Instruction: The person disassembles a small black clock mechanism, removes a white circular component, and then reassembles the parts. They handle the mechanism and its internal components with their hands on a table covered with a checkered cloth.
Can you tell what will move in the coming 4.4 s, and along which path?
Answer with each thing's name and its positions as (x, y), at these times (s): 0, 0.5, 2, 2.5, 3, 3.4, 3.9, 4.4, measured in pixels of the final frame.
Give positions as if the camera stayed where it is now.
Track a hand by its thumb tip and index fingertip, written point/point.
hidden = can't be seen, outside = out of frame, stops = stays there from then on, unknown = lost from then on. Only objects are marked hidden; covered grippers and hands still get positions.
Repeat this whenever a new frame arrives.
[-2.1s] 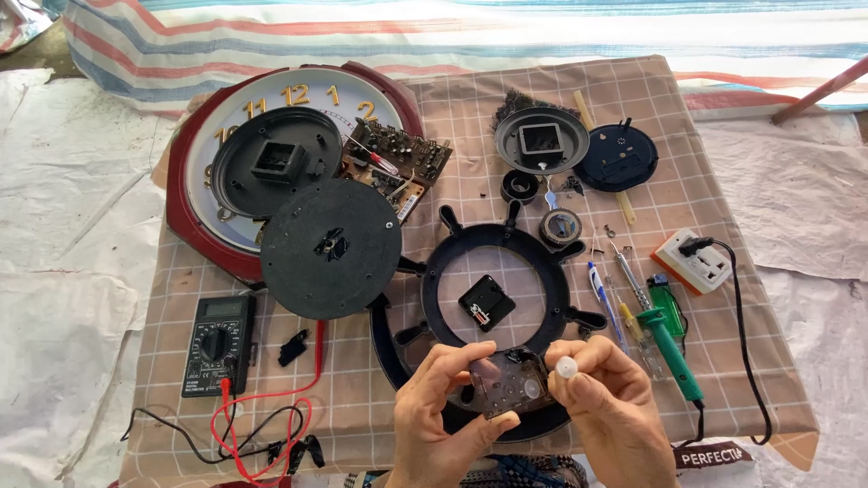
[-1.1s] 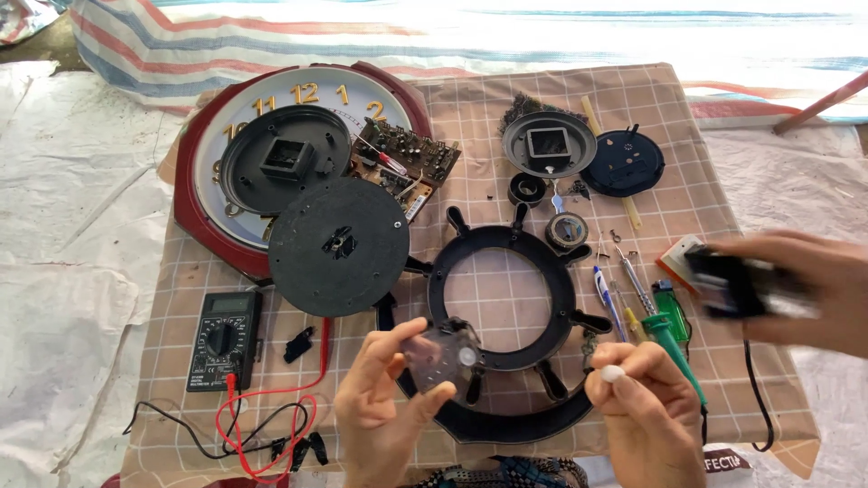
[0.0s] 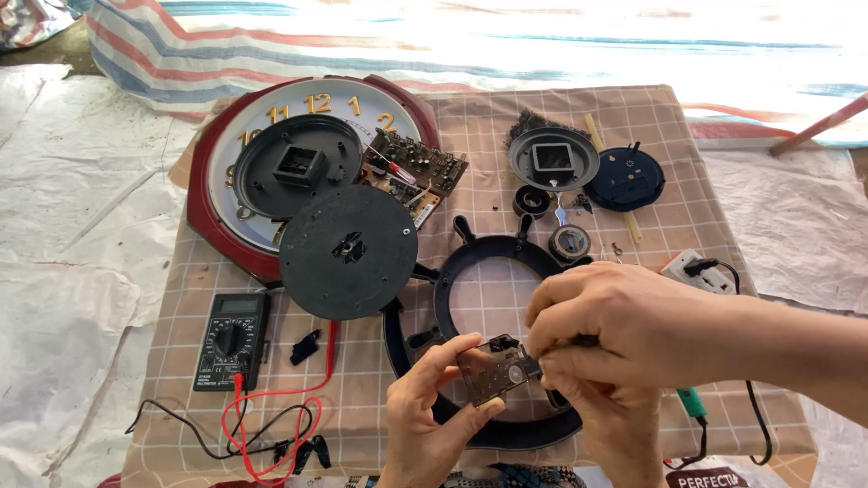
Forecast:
small black clock mechanism case: hidden hidden outside (866, 391) (863, 378) (847, 379) (838, 379) (767, 364)
clear plastic gear plate: (496, 371) (488, 364) (487, 359) (493, 360) (489, 359) (485, 356) stops
left hand: (500, 394)/(477, 336) (497, 388)/(472, 331) (492, 382)/(469, 327) (497, 384)/(472, 329) (495, 384)/(468, 327) (492, 380)/(465, 326) (491, 382)/(463, 326) (485, 381)/(459, 325)
right hand: (539, 364)/(537, 363) (593, 343)/(594, 328) (570, 371)/(566, 363) (576, 377)/(574, 370) (575, 373)/(573, 368) (573, 372)/(568, 366) (576, 374)/(572, 368) (564, 378)/(560, 375)

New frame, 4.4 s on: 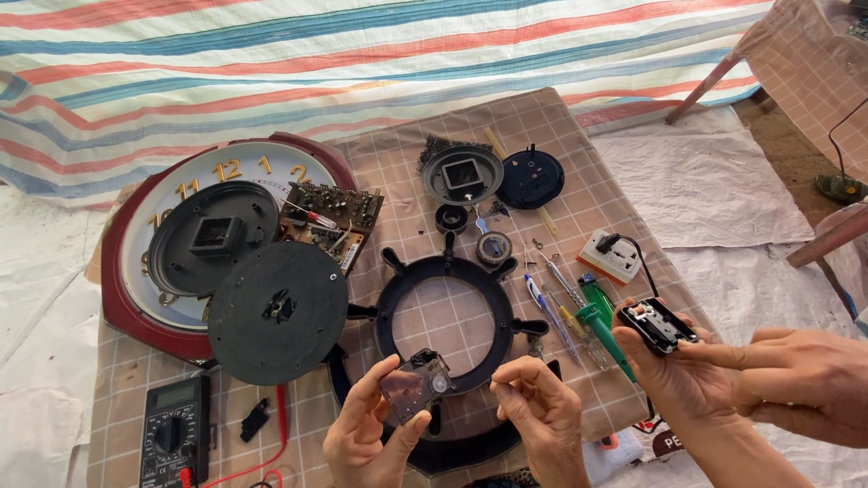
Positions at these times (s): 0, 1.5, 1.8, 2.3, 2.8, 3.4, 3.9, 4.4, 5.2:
small black clock mechanism case: (658, 325) (673, 333) (669, 336) (663, 337) (642, 338) (622, 329) (623, 318) (637, 320) (647, 320)
clear plastic gear plate: (415, 385) (411, 383) (410, 383) (406, 383) (406, 384) (400, 384) (414, 349) (434, 345) (437, 350)
small white gear: hidden hidden hidden hidden (643, 334) (622, 325) (624, 314) (639, 316) (646, 312)
smoky translucent mechanism cover: hidden hidden hidden hidden hidden hidden hidden (682, 291) (651, 275)
left hand: (425, 410)/(391, 361) (420, 407)/(384, 360) (422, 408)/(386, 360) (417, 408)/(381, 360) (414, 408)/(378, 360) (411, 406)/(375, 361) (423, 371)/(401, 332) (440, 364)/(423, 325) (433, 370)/(418, 328)
right hand: (498, 385)/(493, 383) (487, 387)/(484, 385) (487, 388)/(482, 383) (484, 388)/(479, 384) (483, 388)/(478, 383) (476, 390)/(473, 388) (479, 394)/(477, 392) (470, 361)/(470, 317) (448, 362)/(446, 324)

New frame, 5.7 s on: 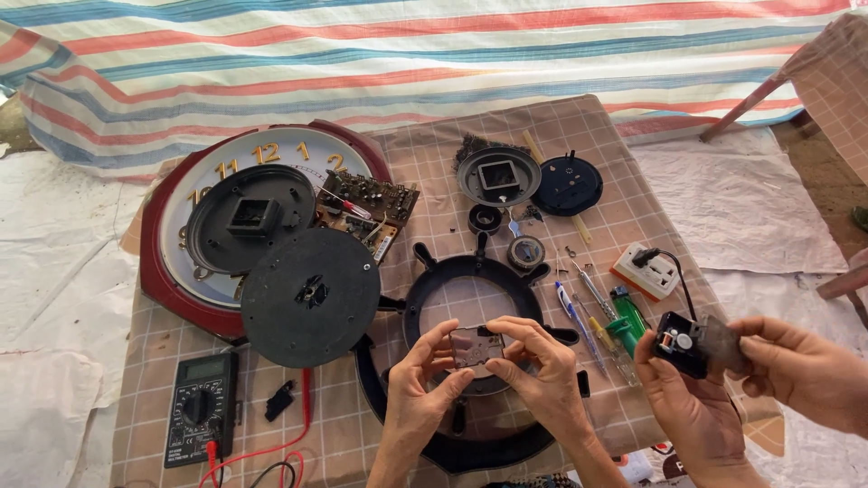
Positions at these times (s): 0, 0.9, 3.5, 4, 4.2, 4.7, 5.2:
small black clock mechanism case: (684, 344) (672, 359) (664, 348) (683, 346) (698, 367) (692, 354) (670, 344)
clear plastic gear plate: (476, 348) (438, 245) (441, 229) stops
smoky translucent mechanism cover: (724, 346) (672, 364) (664, 354) (683, 353) (698, 376) (689, 361) (667, 350)
small round black housing with square hole: (498, 176) (498, 176) (506, 168) (655, 271) (691, 290) (679, 336) (678, 332)
left hand: (473, 369)/(458, 321) (435, 260)/(420, 230) (607, 330)/(610, 333) (584, 327)/(600, 332) (581, 324)/(595, 322) (577, 308)/(586, 305) (584, 301)/(577, 288)
right hand: (486, 361)/(489, 327) (524, 371)/(518, 353) (683, 352)/(687, 352) (694, 321)/(674, 302) (731, 283)/(732, 267) (700, 345)/(671, 327) (660, 348)/(624, 349)

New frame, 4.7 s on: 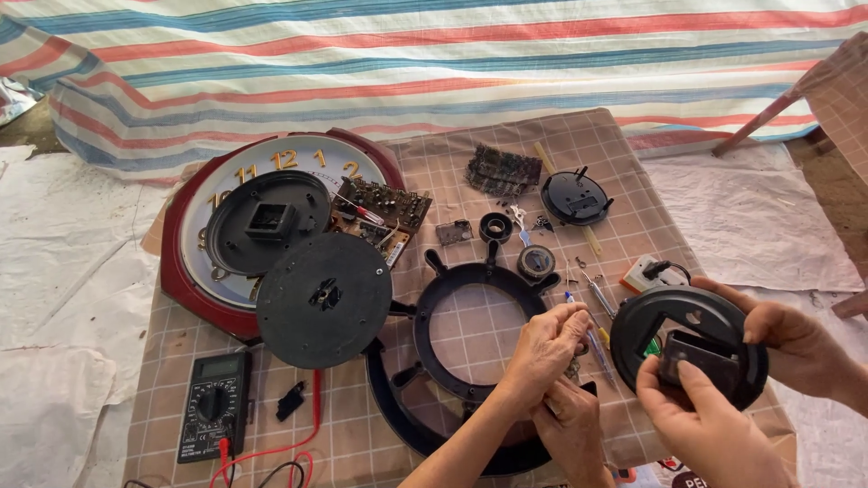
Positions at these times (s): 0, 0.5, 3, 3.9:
small black clock mechanism case: (700, 362) (678, 352) (615, 359) (511, 393)
smoky translucent mechanism cover: (697, 369) (675, 357) hidden (509, 396)
small round black housing with square hole: (688, 346) (687, 342) (616, 351) (508, 392)
left hand: (586, 313)/(594, 311) (592, 307)/(586, 294) (591, 325)/(578, 320) (487, 369)/(477, 365)
right hand: (708, 354)/(680, 337) (668, 357)/(632, 357) (686, 342)/(681, 321) (390, 292)/(374, 293)

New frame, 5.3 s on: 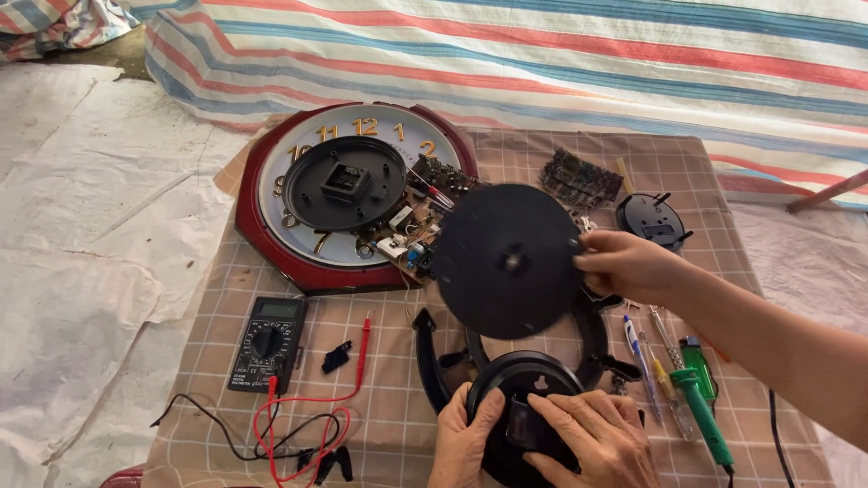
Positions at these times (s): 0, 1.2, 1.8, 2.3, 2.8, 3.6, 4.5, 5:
small black clock mechanism case: (532, 423) (600, 417) (616, 422) (573, 415) (533, 393) (530, 407) (535, 420) (535, 425)
smoky translucent mechanism cover: (532, 426) (599, 419) (615, 425) (570, 418) (531, 398) (529, 413) (623, 399) (613, 414)
small round black housing with square hole: (529, 415) (427, 267) (413, 225) stops
left hand: (503, 392)/(487, 409) (385, 257)/(391, 263) (389, 220)/(369, 215) (526, 374)/(546, 364) (504, 359)/(549, 354) (493, 373)/(544, 371) (500, 390)/(545, 390) (500, 394)/(542, 391)
right hand: (573, 264)/(570, 258) (601, 411)/(605, 367) (606, 445)/(621, 391) (610, 333)/(567, 393) (651, 285)/(604, 324) (520, 442)/(540, 384) (652, 414)/(601, 380) (633, 432)/(596, 389)

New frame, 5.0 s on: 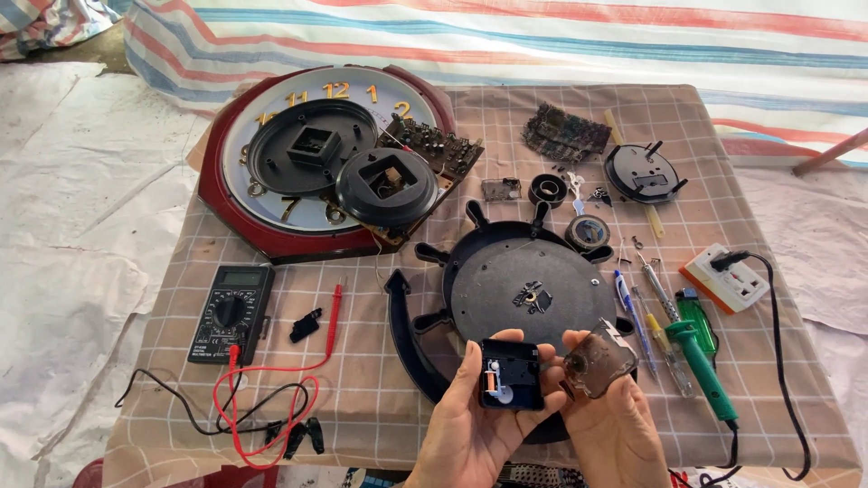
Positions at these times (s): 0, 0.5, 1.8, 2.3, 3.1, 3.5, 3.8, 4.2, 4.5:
small black clock mechanism case: (511, 374) (505, 367) (502, 373) (501, 373) (508, 369) (509, 366) (512, 354) (509, 342) (505, 340)
small white gear: (503, 394) (497, 385) hidden hidden hidden hidden (509, 372) (508, 362) (503, 356)
smoky translucent mechanism cover: (599, 359) (595, 365) (504, 374) (503, 377) (508, 380) (531, 389) (564, 385) (574, 322) (563, 322)
left hand: (472, 342)/(520, 338) (465, 336)/(514, 330) (463, 344)/(504, 331) (462, 344)/(506, 330) (464, 342)/(516, 329) (470, 340)/(517, 333) (473, 330)/(521, 322) (469, 321)/(515, 311) (466, 319)/(510, 310)
right hand: (620, 375)/(582, 336) (610, 384)/(591, 343) (510, 399)/(521, 344) (508, 402)/(510, 349) (507, 411)/(534, 339) (540, 385)/(547, 370) (588, 375)/(582, 363) (589, 330)/(597, 326) (565, 338)/(571, 334)

